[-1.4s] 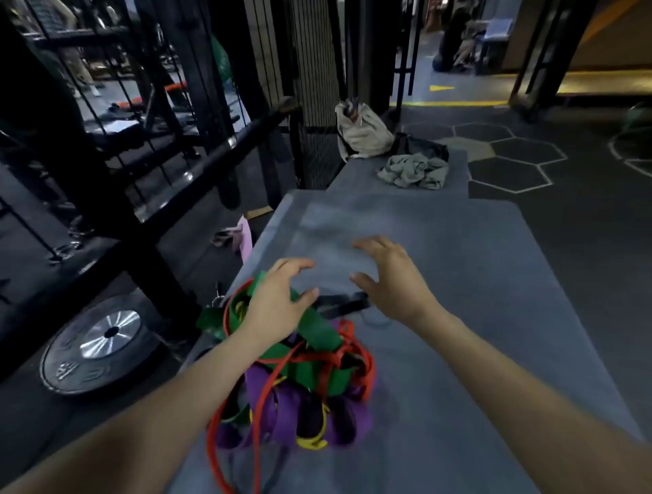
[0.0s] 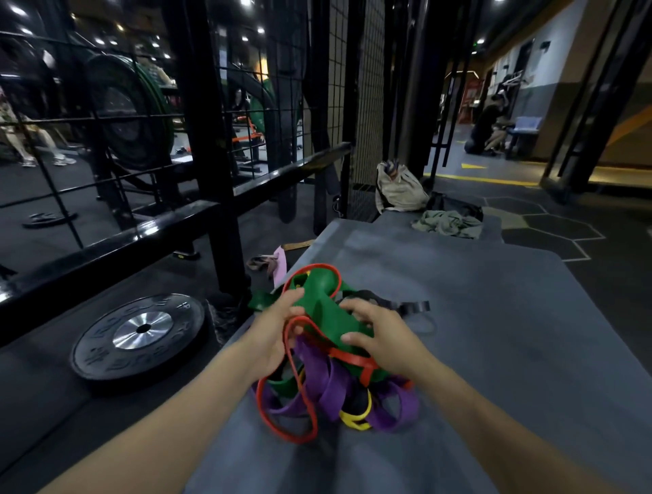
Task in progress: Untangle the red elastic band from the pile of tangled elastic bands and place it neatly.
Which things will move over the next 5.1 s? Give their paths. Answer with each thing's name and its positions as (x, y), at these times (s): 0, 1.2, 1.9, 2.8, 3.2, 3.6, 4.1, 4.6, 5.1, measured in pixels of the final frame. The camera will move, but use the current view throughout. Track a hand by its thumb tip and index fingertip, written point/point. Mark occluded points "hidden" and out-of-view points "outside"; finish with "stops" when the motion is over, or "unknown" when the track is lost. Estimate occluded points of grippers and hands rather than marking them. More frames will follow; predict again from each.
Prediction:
red elastic band: (316, 341) (366, 338) (322, 359) (399, 295) (464, 414) (584, 453) (471, 411) (526, 453) (540, 454)
green elastic band: (326, 311) (348, 359) (347, 380) (347, 380) (347, 380) (347, 380) (328, 325) (330, 316) (334, 314)
purple elastic band: (331, 387) (337, 395) (324, 400) (316, 391) stops
left hand: (308, 294)/(310, 309) (308, 335)/(325, 308) (306, 360)/(313, 347) (367, 244)/(382, 245) (495, 354)/(486, 366) (532, 387)/(526, 375) (379, 371)/(388, 344) (382, 365)/(384, 342) (387, 363)/(402, 346)
right hand: (341, 336)/(335, 301) (430, 315)/(426, 321) (339, 332)/(329, 327) (444, 257)/(441, 265) (492, 361)/(459, 317) (610, 403)/(574, 390) (514, 388)/(488, 370) (401, 410)/(428, 376) (388, 385)/(421, 389)

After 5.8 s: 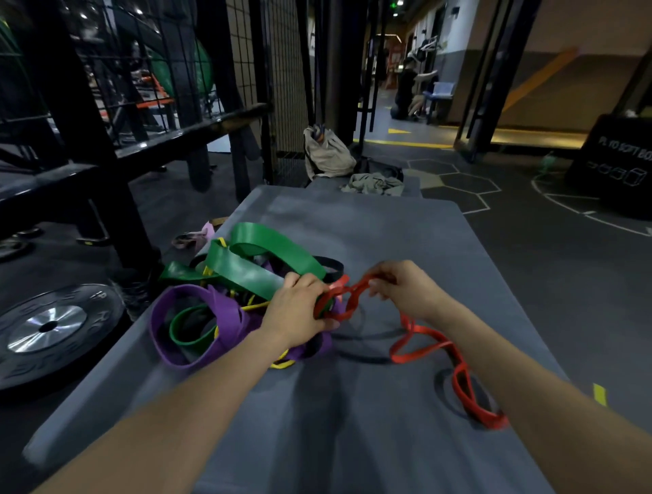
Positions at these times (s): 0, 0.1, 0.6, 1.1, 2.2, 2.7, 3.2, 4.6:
red elastic band: (413, 331) (408, 329) (405, 327) (345, 315) (307, 317) (333, 333) (354, 328) (389, 324)
left hand: (339, 321)/(329, 286) (343, 321)/(331, 286) (339, 313)/(323, 283) (318, 310)/(318, 301) (250, 360)/(245, 358) (308, 272)/(308, 287) (346, 199)/(355, 212) (392, 304)/(397, 283)
right hand: (373, 282)/(366, 282) (370, 283)/(361, 282) (355, 281)/(356, 277) (341, 313)/(339, 301) (326, 262)/(322, 264) (371, 260)/(364, 254) (338, 264)/(347, 268) (407, 223)/(411, 236)

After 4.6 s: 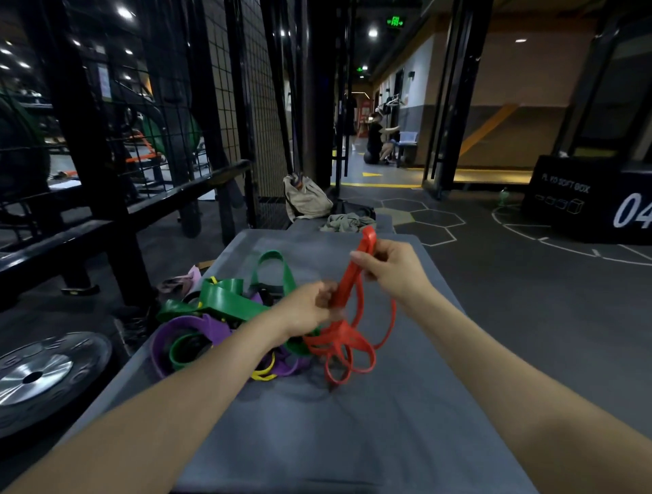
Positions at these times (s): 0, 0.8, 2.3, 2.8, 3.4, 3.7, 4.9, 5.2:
red elastic band: (344, 326) (346, 333) (372, 377) (374, 338) (417, 358) (406, 387) (394, 249) (391, 272)
left hand: (346, 312)/(350, 297) (309, 311)/(309, 297) (302, 346)/(321, 317) (284, 342)/(297, 304) (285, 358)/(303, 334) (346, 372)/(347, 338) (372, 271)/(368, 256) (362, 285)/(359, 270)
right hand: (351, 251)/(354, 260) (390, 280)/(391, 290) (327, 331)/(328, 333) (373, 281)/(369, 286) (441, 306)/(435, 305) (410, 361)/(416, 363) (401, 254)/(407, 248) (389, 292)/(398, 262)

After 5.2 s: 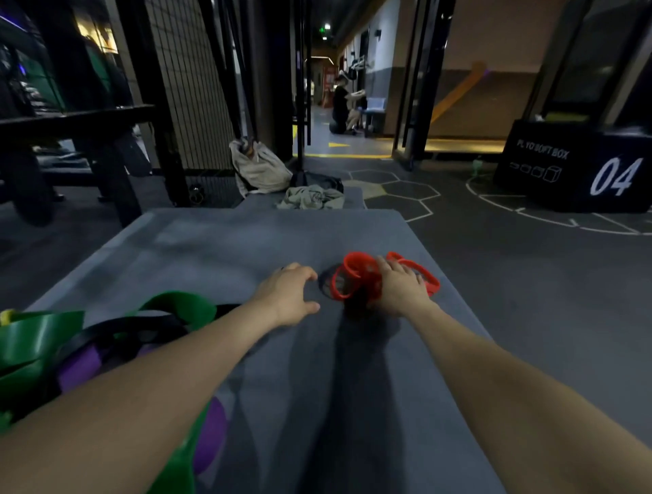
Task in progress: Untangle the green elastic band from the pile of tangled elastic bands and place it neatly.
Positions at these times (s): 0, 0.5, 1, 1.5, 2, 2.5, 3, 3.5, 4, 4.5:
red elastic band: (369, 273) (393, 315) stops
green elastic band: (92, 356) (92, 356) (143, 411) (191, 387) (300, 318) (273, 391) (219, 402) (197, 394) (210, 370) (248, 362)
purple elastic band: (132, 392) (132, 392) (132, 392) (132, 392) outside hidden hidden hidden hidden hidden
left hand: (321, 301)/(315, 272) (215, 348)/(215, 313) outside/(2, 485) outside/(29, 432) (132, 434)/(150, 331) outside (3, 471)/(15, 431) outside outside outside
right hand: (366, 306)/(379, 254) (268, 334)/(287, 285) outside outside (284, 433)/(305, 402) (305, 357)/(345, 345) (192, 413)/(220, 368) (76, 487)/(120, 463) (60, 299)/(118, 351) (179, 222)/(235, 280)

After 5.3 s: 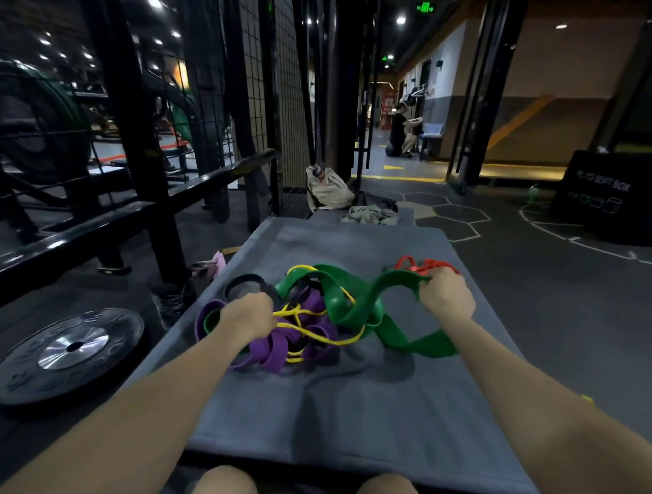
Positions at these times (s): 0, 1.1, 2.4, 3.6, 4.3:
green elastic band: (377, 304) (379, 320) (329, 271) (326, 263) (417, 329)
purple elastic band: (280, 336) (270, 337) (314, 324) stops
thin yellow elastic band: (311, 321) (311, 324) (295, 329) stops
left hand: (270, 315)/(264, 314) (292, 300)/(291, 290) (314, 185)/(321, 193) (293, 187)/(300, 192) (368, 270)/(367, 263)
right hand: (427, 285)/(427, 284) (335, 307)/(343, 292) (293, 242)/(306, 220) (289, 248)/(316, 231) (442, 279)/(463, 269)

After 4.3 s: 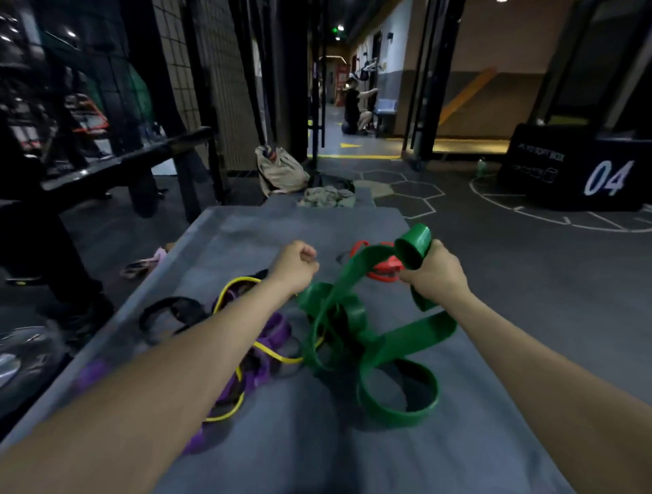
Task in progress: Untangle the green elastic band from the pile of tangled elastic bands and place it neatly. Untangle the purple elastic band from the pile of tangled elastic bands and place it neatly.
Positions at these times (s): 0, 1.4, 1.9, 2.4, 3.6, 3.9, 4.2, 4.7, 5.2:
green elastic band: (372, 331) (398, 343) (413, 309) (397, 311) (427, 301) (415, 302) stops
purple elastic band: (250, 362) (250, 362) (250, 362) (250, 362) (250, 362) (250, 362) (250, 362) (250, 362) (150, 343)
thin yellow elastic band: (250, 344) (250, 344) (250, 344) (250, 344) (233, 339) (241, 336) (237, 343) (224, 354) (198, 298)
black elastic band: (188, 314) (188, 314) (188, 314) (188, 314) (188, 314) (188, 314) (188, 314) (212, 317) (215, 271)
left hand: (314, 265)/(313, 257) (381, 291)/(367, 282) (410, 272)/(402, 271) (389, 338)/(356, 323) (323, 331)/(319, 311) (245, 346)/(246, 322) (197, 378)/(186, 361) (170, 384)/(178, 371) (104, 262)/(115, 255)
right hand: (397, 271)/(419, 258) (423, 306)/(452, 299) (428, 286)/(457, 269) (413, 307)/(415, 277) (368, 318)/(373, 280) (279, 351)/(281, 317) (229, 350)/(228, 328) (221, 335)/(220, 323) (220, 246)/(230, 258)

